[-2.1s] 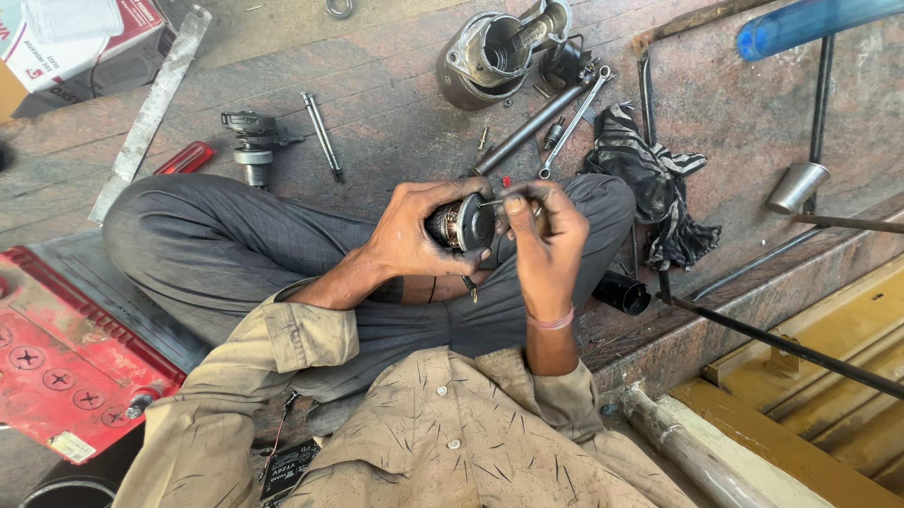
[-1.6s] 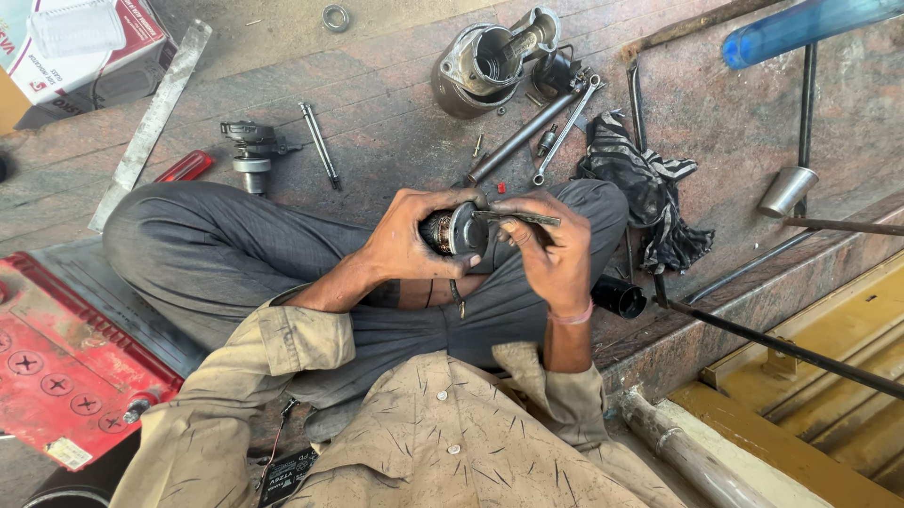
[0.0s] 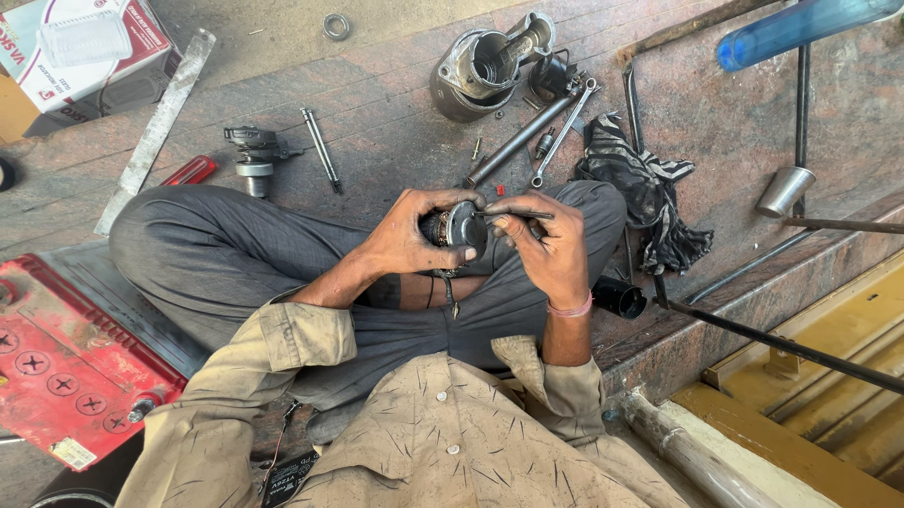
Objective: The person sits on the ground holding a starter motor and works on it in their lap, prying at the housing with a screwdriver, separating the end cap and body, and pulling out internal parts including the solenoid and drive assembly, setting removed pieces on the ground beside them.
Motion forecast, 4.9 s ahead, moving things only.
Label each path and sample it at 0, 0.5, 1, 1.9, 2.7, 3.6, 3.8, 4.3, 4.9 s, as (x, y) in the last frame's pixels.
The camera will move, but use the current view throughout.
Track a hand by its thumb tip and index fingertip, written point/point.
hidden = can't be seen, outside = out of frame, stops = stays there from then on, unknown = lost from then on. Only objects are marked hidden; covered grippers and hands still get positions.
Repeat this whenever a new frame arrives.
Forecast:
small flat metal prying tool: (516, 213) (517, 208) (512, 206) (514, 204) (513, 208) (511, 208) (512, 208) (514, 213) (526, 186)
right hand: (496, 216)/(494, 205) (503, 214)/(501, 200) (506, 210)/(492, 207) (508, 210)/(505, 198) (505, 211)/(496, 205) (502, 205)/(496, 205) (501, 210)/(494, 198) (494, 215)/(488, 210) (512, 195)/(496, 193)

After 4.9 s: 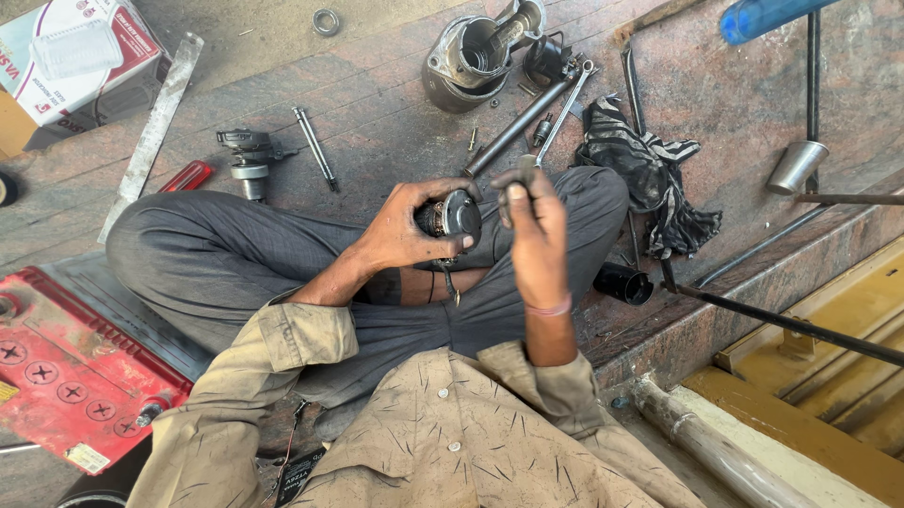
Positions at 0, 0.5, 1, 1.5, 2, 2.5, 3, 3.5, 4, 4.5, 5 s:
starter motor armature: (428, 217) (428, 213) (404, 189) (391, 187) (390, 182) stops
round motor end cap: (463, 216) (460, 211) (438, 183) (422, 185) (422, 182) (421, 179) (423, 176) stops
brush holder plate with cable: (441, 217) (439, 215) (413, 189) (397, 189) (396, 186) (395, 184) stops
small flat metal prying tool: (524, 175) (490, 188) (447, 162) (438, 160) (438, 156) (440, 151) (439, 155) (440, 152) (443, 150) (443, 149) (450, 148)
left hand: (461, 245)/(472, 193) (461, 242)/(461, 186) (431, 212)/(411, 172) (417, 210)/(394, 169) (417, 205)/(390, 167) (417, 203)/(392, 163) (419, 199)/(390, 159) (419, 199)/(392, 157) (420, 196)/(394, 151) (426, 198)/(393, 156) (431, 202)/(396, 162)
right hand: (510, 185)/(494, 183) (462, 192)/(467, 194) (426, 178)/(422, 171) (405, 175)/(408, 171) (409, 173)/(415, 164) (417, 162)/(422, 155) (401, 166)/(401, 165) (402, 174)/(406, 166) (403, 171)/(404, 162) (404, 170)/(409, 164) (411, 165)/(412, 161)

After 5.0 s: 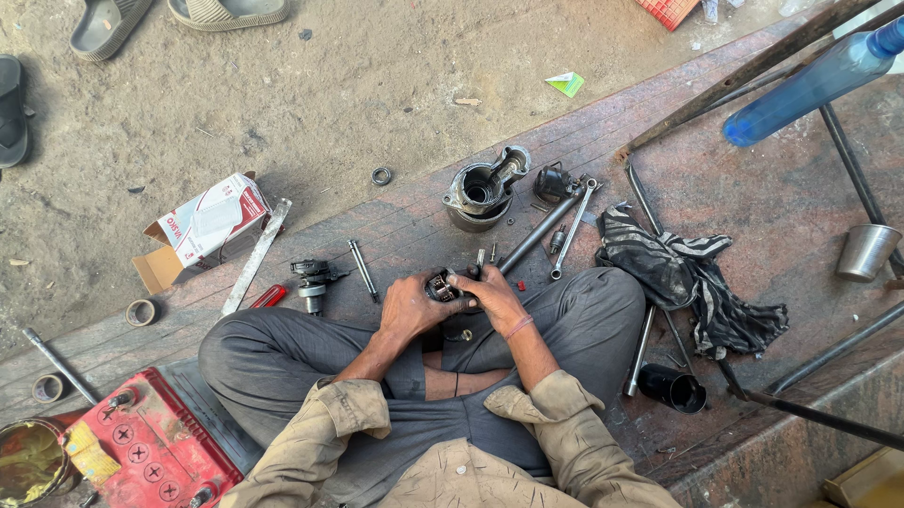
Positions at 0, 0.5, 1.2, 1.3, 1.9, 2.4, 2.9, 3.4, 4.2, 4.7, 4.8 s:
starter motor armature: (435, 288) (436, 287) (420, 294) (420, 295) (422, 296) (420, 295) (414, 291) stops
round motor end cap: (453, 282) (456, 280) (488, 262) (490, 261) (495, 258) (483, 253) stops
brush holder plate with cable: (444, 289) (444, 289) (431, 277) (431, 277) (431, 284) (429, 281) (424, 271) stops
small flat metal prying tool: (480, 260) (481, 259) hidden hidden hidden hidden hidden (460, 316) stops
black and white striped rag: (686, 275) (686, 275) (686, 275) (686, 275) (686, 275) (686, 275) (686, 275) (697, 284) (758, 277) (735, 288) (735, 288)
left hand: (470, 307)/(441, 275) (470, 304)/(442, 271) (396, 260)/(440, 259) (396, 261)/(441, 259) (398, 269)/(445, 263) (395, 263)/(441, 258) (401, 255)/(433, 252) (405, 259)/(430, 256) (405, 255)/(430, 254) stops
right hand: (452, 276)/(455, 272) (453, 270)/(455, 270) (506, 247)/(489, 254) (507, 247)/(492, 255) (512, 249)/(508, 255) (506, 259)/(509, 268) (436, 328)/(450, 312) (619, 273)/(647, 242) (773, 294)/(828, 268) (582, 345)/(589, 316) (593, 347)/(607, 326)

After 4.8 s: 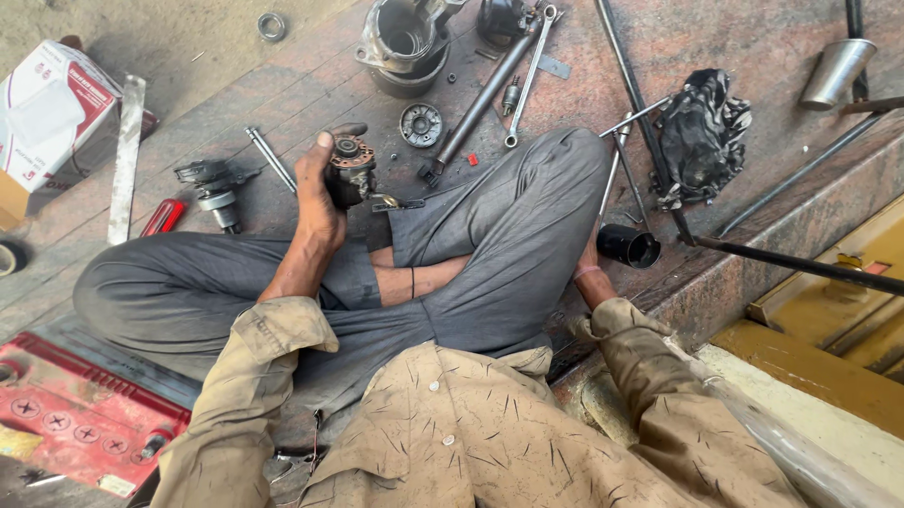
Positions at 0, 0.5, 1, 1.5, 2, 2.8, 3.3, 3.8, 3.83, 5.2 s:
starter motor armature: (346, 181) (371, 185) (394, 191) (407, 202) (424, 217) (426, 220) (428, 225) (431, 225) (431, 225) (412, 231)
brush holder plate with cable: (350, 152) (378, 162) (402, 175) (421, 192) (443, 211) (446, 215) (451, 221) (452, 222) (452, 221) (435, 227)
short metal sleeve: hidden (675, 166) (438, 175) (443, 187) (469, 206) (469, 211) (474, 217) (473, 219) (472, 219) (455, 218)
left hand: (322, 132)/(358, 128) (352, 143)/(387, 138) (379, 155)/(415, 152) (437, 225)/(441, 166) (456, 249)/(448, 184) (459, 255)/(452, 194) (462, 258)/(457, 198) (461, 257)/(455, 198) (462, 257)/(455, 197) (451, 264)/(449, 209)
right hand: (549, 211)/(563, 187) (649, 164)/(684, 147) (443, 177)/(433, 153) (436, 189)/(419, 151) (464, 230)/(467, 184) (477, 230)/(471, 197) (482, 238)/(475, 203) (479, 240)/(473, 202) (479, 239)/(473, 201) (455, 244)/(450, 217)

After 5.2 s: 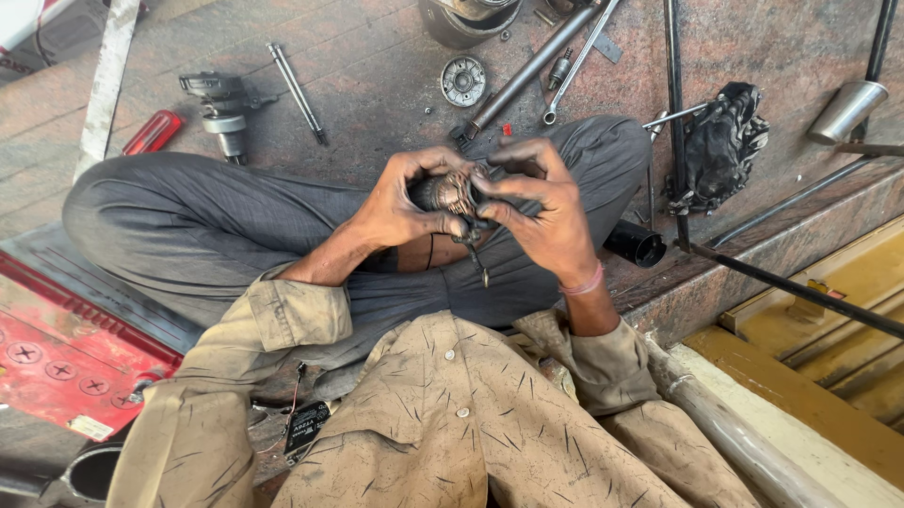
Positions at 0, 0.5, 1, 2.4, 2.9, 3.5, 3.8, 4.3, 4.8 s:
starter motor armature: (431, 193) (431, 169) (434, 163) (421, 170) (417, 165) stops
brush holder plate with cable: (458, 193) (456, 170) (463, 160) (520, 134) (524, 139) (522, 153) (520, 155) (517, 157) (516, 140)
short metal sleeve: (482, 188) hidden hidden (522, 132) (525, 139) (520, 157) (517, 161) (515, 161) (517, 143)
left hand: (466, 234)/(472, 177) (455, 197)/(466, 154) (460, 183)/(466, 155) (392, 114)/(453, 143) (382, 100)/(455, 138) stops
right hand: (476, 215)/(477, 186) (457, 220)/(467, 153) (466, 197)/(472, 147) (568, 138)/(510, 132) (580, 143)/(519, 131) (592, 175)/(513, 128) (591, 186)/(509, 130) (586, 185)/(506, 133) (581, 160)/(514, 132)

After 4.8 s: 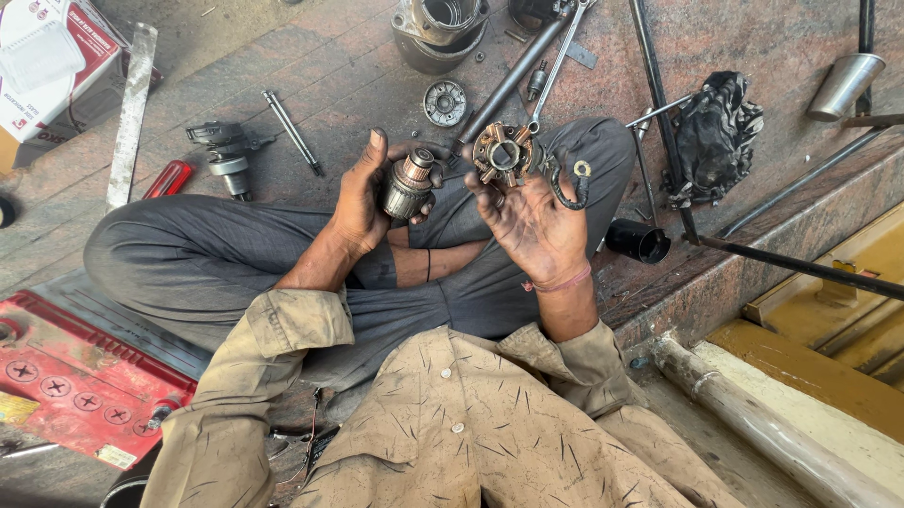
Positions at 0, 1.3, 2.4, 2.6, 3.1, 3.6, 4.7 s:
starter motor armature: (408, 185) (428, 174) (423, 170) (424, 168) (418, 170) (383, 135) (343, 126)
brush holder plate with cable: (503, 152) (513, 165) (652, 172) (653, 170) (657, 90) (545, 41) hidden
black cylindrical motor casing: (638, 240) (638, 240) (638, 240) (638, 240) (638, 240) (638, 240) (727, 200)
left hand: (369, 128)/(441, 156) (457, 196)/(458, 160) (444, 192)/(452, 145) (443, 190)/(449, 142) (440, 191)/(420, 157) (412, 149)/(377, 115) (372, 139)/(344, 109)
right hand: (568, 164)/(501, 145) (564, 155)/(530, 153) (660, 142)/(673, 147) (643, 164)/(674, 154) (623, 86)/(658, 56) (539, 38)/(544, 15) (702, 214)/(777, 201)

